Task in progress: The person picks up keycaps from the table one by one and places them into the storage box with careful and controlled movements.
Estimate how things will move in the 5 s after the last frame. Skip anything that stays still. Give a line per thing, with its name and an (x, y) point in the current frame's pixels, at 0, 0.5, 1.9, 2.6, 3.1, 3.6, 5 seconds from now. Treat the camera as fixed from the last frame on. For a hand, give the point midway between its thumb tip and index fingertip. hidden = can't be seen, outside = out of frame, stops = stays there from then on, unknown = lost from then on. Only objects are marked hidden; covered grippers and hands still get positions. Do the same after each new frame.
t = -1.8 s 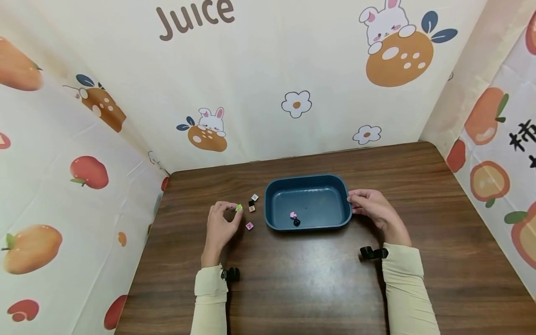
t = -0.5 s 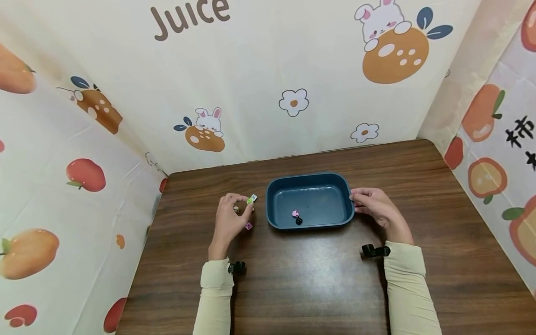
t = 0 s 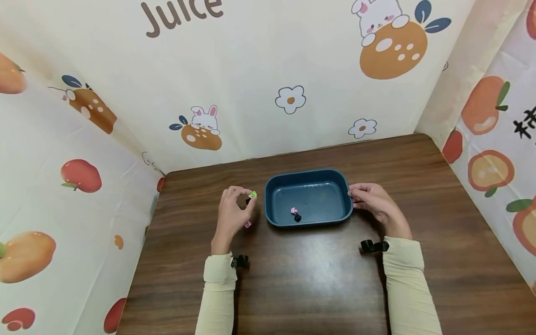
green keycap: (253, 195) (261, 190) (277, 191) (283, 192) (285, 192) (290, 194) (285, 192)
left hand: (255, 198) (262, 195) (278, 193) (284, 195) (286, 195) (291, 197) (293, 198)

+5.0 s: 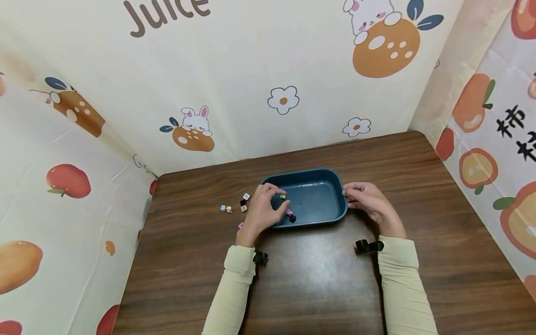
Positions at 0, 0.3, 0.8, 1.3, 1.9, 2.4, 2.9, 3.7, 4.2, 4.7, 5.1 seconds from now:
left hand: (287, 200) (277, 198) (268, 199) (253, 205) (245, 215) (243, 218) (243, 221) (242, 227) stops

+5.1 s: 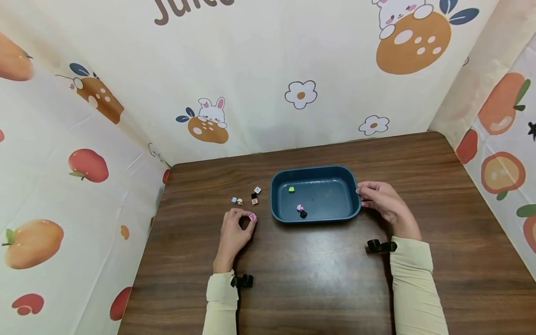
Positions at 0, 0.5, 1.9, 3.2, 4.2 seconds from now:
bright pink keycap: (252, 216) (250, 212) (252, 205) (258, 199) (261, 195)
left hand: (253, 219) (252, 215) (254, 208) (260, 202) (262, 197)

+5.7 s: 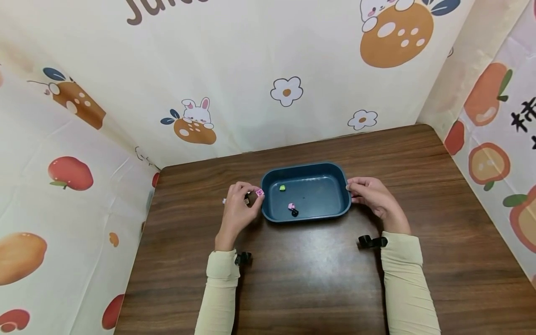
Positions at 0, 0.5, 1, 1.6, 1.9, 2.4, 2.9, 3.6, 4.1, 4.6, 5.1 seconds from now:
bright pink keycap: (260, 193) (263, 192) (266, 193) (268, 195) (270, 195) (271, 195) (280, 215) stops
left hand: (261, 195) (265, 195) (268, 197) (271, 198) (272, 198) (273, 197) (272, 196) (257, 195) (246, 198) (239, 200) (234, 202)

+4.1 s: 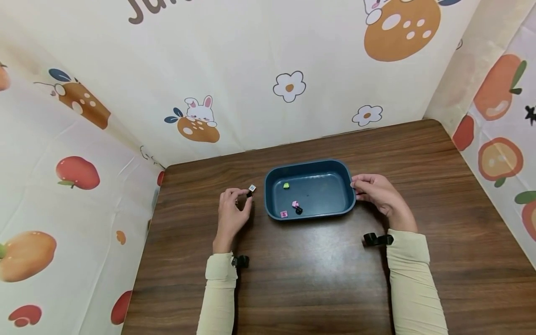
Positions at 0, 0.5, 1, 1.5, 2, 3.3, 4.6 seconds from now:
left hand: (250, 197) (243, 198) (237, 200) (236, 202) (240, 202) (237, 211) (237, 213)

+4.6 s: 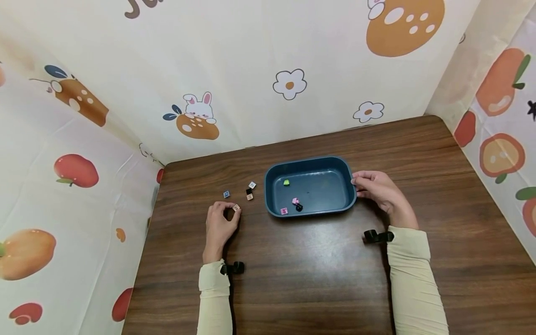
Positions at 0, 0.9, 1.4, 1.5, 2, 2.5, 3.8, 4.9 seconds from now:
beige keycap: (236, 207) (240, 202) (242, 202) (243, 202) (247, 198) (250, 197) (262, 193) (271, 191)
left hand: (237, 210) (241, 205) (244, 204) (245, 204) (248, 200) (251, 199) (264, 196) (272, 193)

